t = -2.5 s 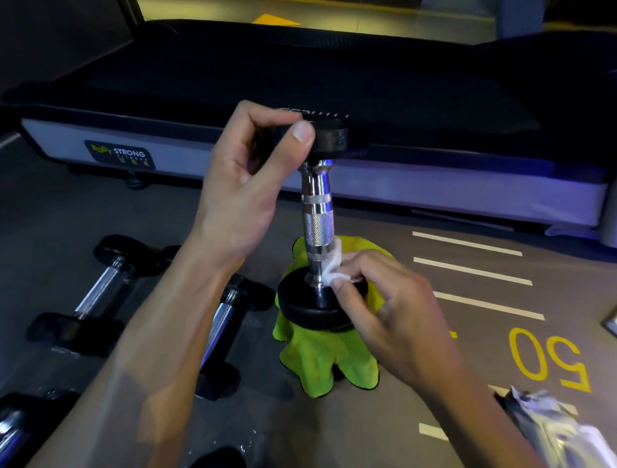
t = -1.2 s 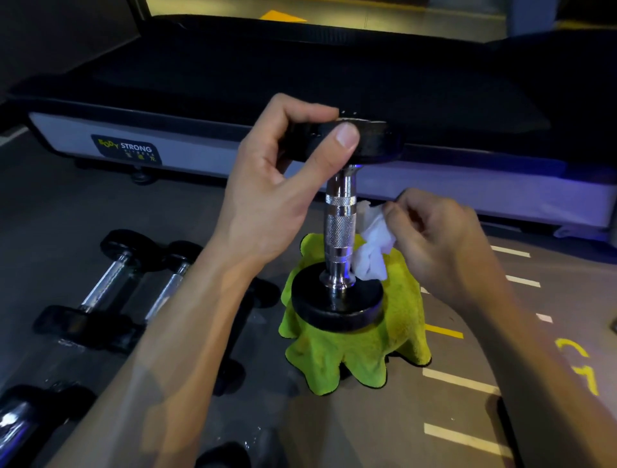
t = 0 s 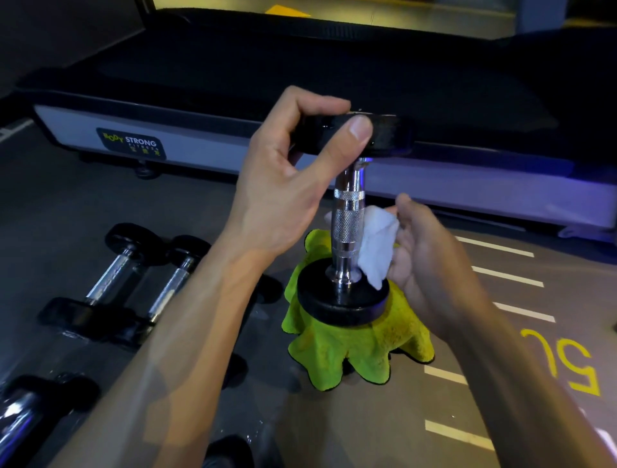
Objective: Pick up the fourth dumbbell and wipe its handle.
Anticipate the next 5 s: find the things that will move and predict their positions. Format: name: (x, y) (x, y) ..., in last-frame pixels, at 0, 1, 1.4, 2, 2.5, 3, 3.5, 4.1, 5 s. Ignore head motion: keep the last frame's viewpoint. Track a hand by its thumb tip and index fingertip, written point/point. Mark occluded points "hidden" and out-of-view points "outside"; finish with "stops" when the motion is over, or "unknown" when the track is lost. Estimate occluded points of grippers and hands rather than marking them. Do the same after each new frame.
white wet wipe: (377, 243) (345, 286) (308, 260) (415, 256) (372, 264) (357, 265) (333, 269) (345, 250) (342, 239)
left hand: (354, 129)/(342, 120) (375, 131)/(356, 119) (368, 131)/(350, 119) (373, 138)/(354, 123) (375, 136)/(360, 120) (361, 131)/(346, 119) (364, 129)/(349, 119) (370, 132)/(355, 117) (371, 129)/(358, 116)
right hand: (391, 196)/(357, 222) (324, 322)/(336, 298) (281, 295)/(299, 287) (434, 237)/(418, 251) (372, 203)/(339, 227) (381, 199)/(325, 210) (345, 236)/(340, 251) (387, 217)/(350, 192) (369, 193)/(351, 218)

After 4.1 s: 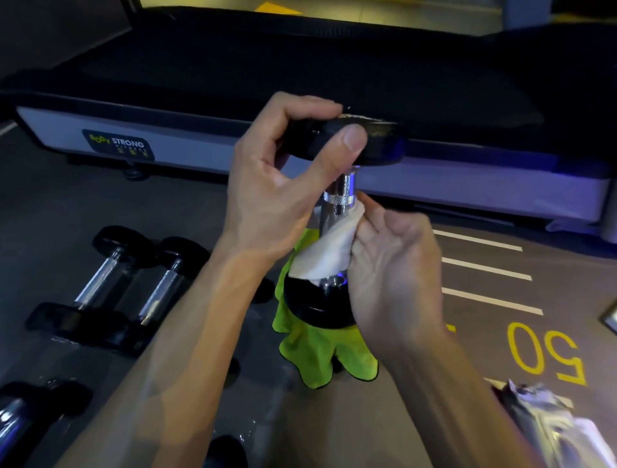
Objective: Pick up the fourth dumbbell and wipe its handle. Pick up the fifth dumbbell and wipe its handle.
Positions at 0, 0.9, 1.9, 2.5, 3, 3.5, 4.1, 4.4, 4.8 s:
black dumbbell with chrome handle: (335, 220) (331, 223) (320, 222) (329, 227) (323, 225) (324, 235) (323, 233) (291, 234) (95, 355)
white wet wipe: (328, 249) (324, 238) (324, 203) (337, 213) (329, 191) (332, 275) (348, 269) (325, 272) (225, 364)
left hand: (346, 132)/(332, 117) (347, 128)/(335, 116) (314, 129)/(306, 117) (323, 139)/(320, 120) (321, 135)/(310, 116) (319, 150)/(308, 123) (338, 225)/(319, 195) (288, 219)/(308, 229) (135, 326)/(146, 352)
right hand: (368, 216)/(332, 191) (351, 192)/(331, 217) (313, 176)/(312, 195) (326, 162)/(304, 175) (308, 185)/(316, 190) (314, 289)/(308, 254) (339, 279)/(340, 288) (318, 268)/(297, 266) (212, 354)/(245, 389)

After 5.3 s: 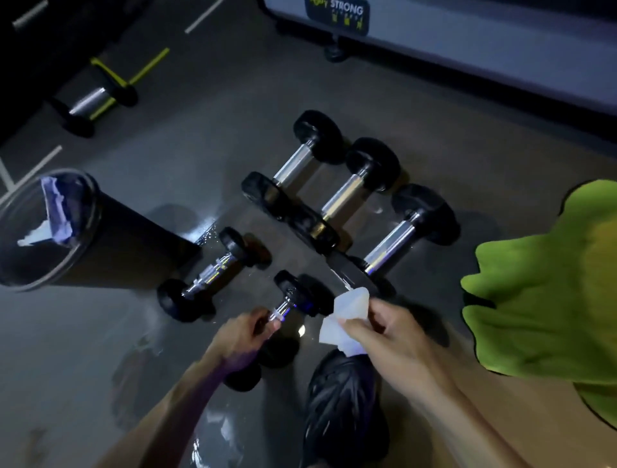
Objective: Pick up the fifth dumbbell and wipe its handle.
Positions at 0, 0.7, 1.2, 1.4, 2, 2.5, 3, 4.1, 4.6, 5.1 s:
black dumbbell with chrome handle: (267, 326) (286, 314) (286, 314) (286, 314) (286, 314) (286, 314) (286, 314) (286, 314) (286, 314) hidden
black dumbbell with chrome handle: (209, 275) (207, 270) (219, 268) (237, 243) hidden outside outside outside hidden outside
white wet wipe: (345, 321) (319, 293) (337, 283) (361, 276) outside outside outside outside outside outside
left hand: (278, 321)/(281, 327) (232, 268)/(218, 271) (236, 249)/(237, 261) (251, 216)/(252, 230) unknown
right hand: (341, 323)/(346, 329) (307, 276)/(341, 299) (342, 268)/(371, 296) (364, 243)/(394, 291) outside outside outside outside outside outside

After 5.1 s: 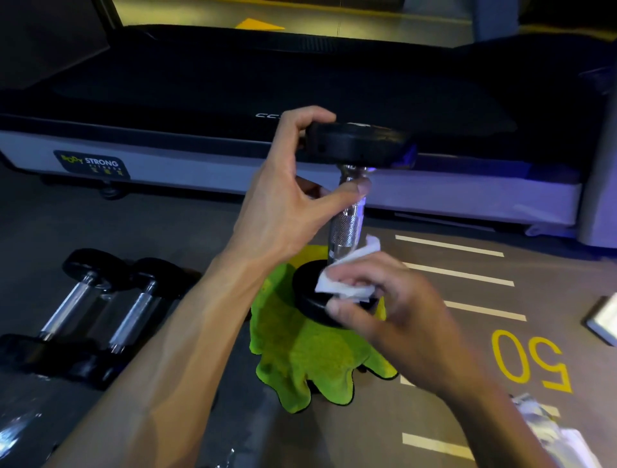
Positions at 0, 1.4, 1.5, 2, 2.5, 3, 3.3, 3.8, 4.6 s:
white wet wipe: (347, 272) (341, 263) (344, 243) (375, 185) (349, 191) (350, 223) (410, 183) (375, 180) (355, 212)
left hand: (367, 185)/(330, 124) (364, 143)/(335, 121) (368, 146)/(339, 124) (344, 114)/(343, 127) (350, 114)/(344, 128) (359, 116)/(350, 128) (363, 110)/(352, 126) (358, 108)/(347, 124) (362, 121)/(347, 134)
right hand: (334, 297)/(329, 277) (336, 274)/(342, 272) (340, 244)/(347, 246) (373, 196)/(378, 196) (373, 210)/(366, 183) (362, 249)/(342, 223) (404, 196)/(407, 181) (361, 213)/(361, 170) (364, 218)/(359, 197)

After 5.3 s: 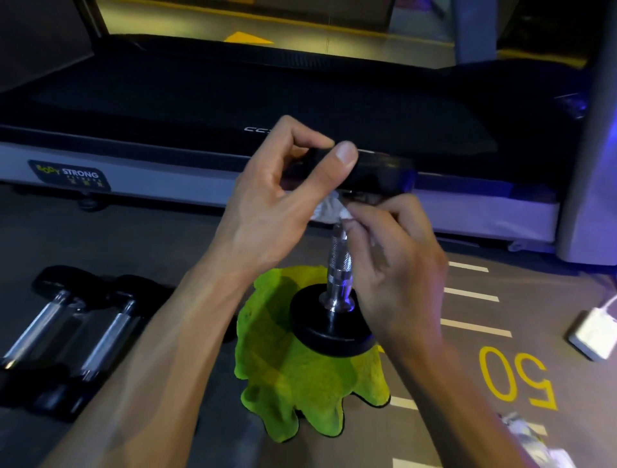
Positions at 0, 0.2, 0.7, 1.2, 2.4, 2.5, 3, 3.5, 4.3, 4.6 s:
black dumbbell with chrome handle: (341, 251) (346, 249) (351, 259) (350, 261) (347, 258) (344, 260) (344, 261) (330, 258) (341, 257) (337, 254)
white wet wipe: (330, 208) (333, 247) (338, 219) (346, 217) (332, 321) (363, 319) (330, 318) (324, 319) (292, 308) (340, 284)
left hand: (351, 148)/(336, 158) (355, 150)/(339, 157) (365, 158)/(346, 160) (359, 161)/(341, 162) (349, 166)/(334, 162) (347, 167)/(332, 161) (343, 168)/(329, 163) (309, 144)/(342, 152) (367, 163)/(359, 159) (357, 160)/(354, 159)
right hand: (356, 216)/(356, 203) (343, 249)/(339, 239) (361, 228)/(358, 217) (358, 228)/(352, 221) (343, 333)/(344, 340) (362, 326)/(364, 330) (334, 325)/(330, 326) (327, 335)/(335, 337) (305, 310)/(312, 329) (350, 286)/(348, 278)

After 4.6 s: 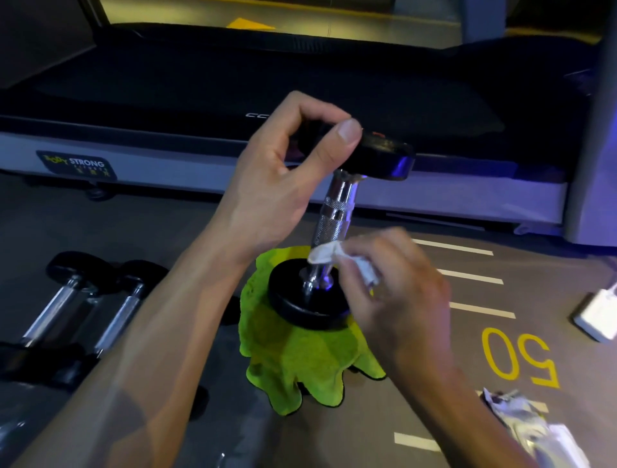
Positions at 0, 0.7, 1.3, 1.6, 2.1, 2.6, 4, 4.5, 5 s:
black dumbbell with chrome handle: (333, 225) (333, 223) (328, 223) (333, 223) (331, 222) (332, 219) (328, 210) (323, 223) (322, 223)
white wet wipe: (337, 257) (292, 281) (323, 273) (315, 272) (302, 271) (314, 247) (307, 151) (346, 177) (323, 200)
left hand: (350, 129)/(348, 130) (354, 126)/(348, 128) (346, 125)/(344, 127) (351, 125)/(348, 129) (348, 127)/(347, 129) (346, 127)/(344, 131) (359, 118)/(352, 124) (336, 117)/(332, 127) (333, 120)/(330, 126)
right hand: (347, 259)/(344, 251) (300, 272)/(298, 283) (326, 290)/(310, 289) (300, 308)/(285, 304) (315, 277)/(305, 260) (342, 247)/(321, 237) (317, 232)/(315, 191) (341, 217)/(351, 182) (320, 242)/(322, 207)

